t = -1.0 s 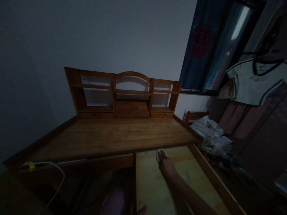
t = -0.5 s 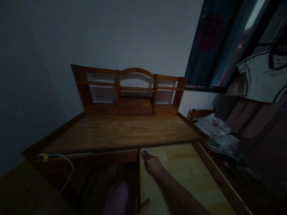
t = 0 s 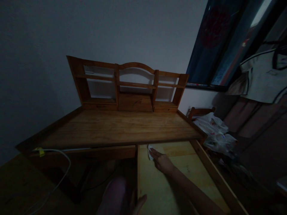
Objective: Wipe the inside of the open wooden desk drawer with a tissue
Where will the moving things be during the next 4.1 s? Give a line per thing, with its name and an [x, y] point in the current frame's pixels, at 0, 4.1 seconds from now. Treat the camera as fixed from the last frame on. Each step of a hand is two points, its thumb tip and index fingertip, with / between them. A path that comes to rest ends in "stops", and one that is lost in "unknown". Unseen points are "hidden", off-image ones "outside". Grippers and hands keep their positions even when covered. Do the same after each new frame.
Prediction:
white tissue: [150, 152] [155, 158]
right hand: [158, 162]/[150, 151] [160, 171]/[153, 160]

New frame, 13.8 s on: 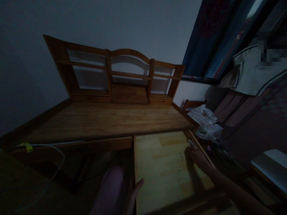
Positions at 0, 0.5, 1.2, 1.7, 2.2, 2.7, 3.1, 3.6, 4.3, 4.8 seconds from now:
white tissue: [191, 145] [191, 145] [191, 146] [184, 134] [184, 136] [187, 140] [193, 148] [179, 150] [140, 146] [141, 152]

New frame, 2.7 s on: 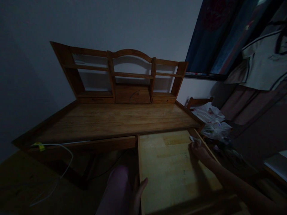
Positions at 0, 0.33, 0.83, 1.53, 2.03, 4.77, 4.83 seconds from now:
white tissue: [192, 140] [198, 147] [184, 150] [144, 146] [145, 151] [184, 147] [190, 147]
right hand: [198, 148]/[194, 143] [197, 155]/[195, 146] [184, 163]/[178, 152] [149, 158]/[140, 149] [149, 157]/[146, 156] [192, 157]/[183, 147] [197, 157]/[189, 146]

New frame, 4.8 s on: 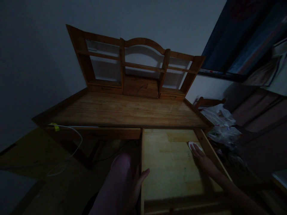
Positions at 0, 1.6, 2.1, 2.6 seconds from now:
white tissue: [194, 147] [149, 156] [163, 150] [174, 136]
right hand: [200, 158]/[193, 145] [151, 169]/[145, 159] [171, 161]/[161, 152] [180, 144]/[172, 135]

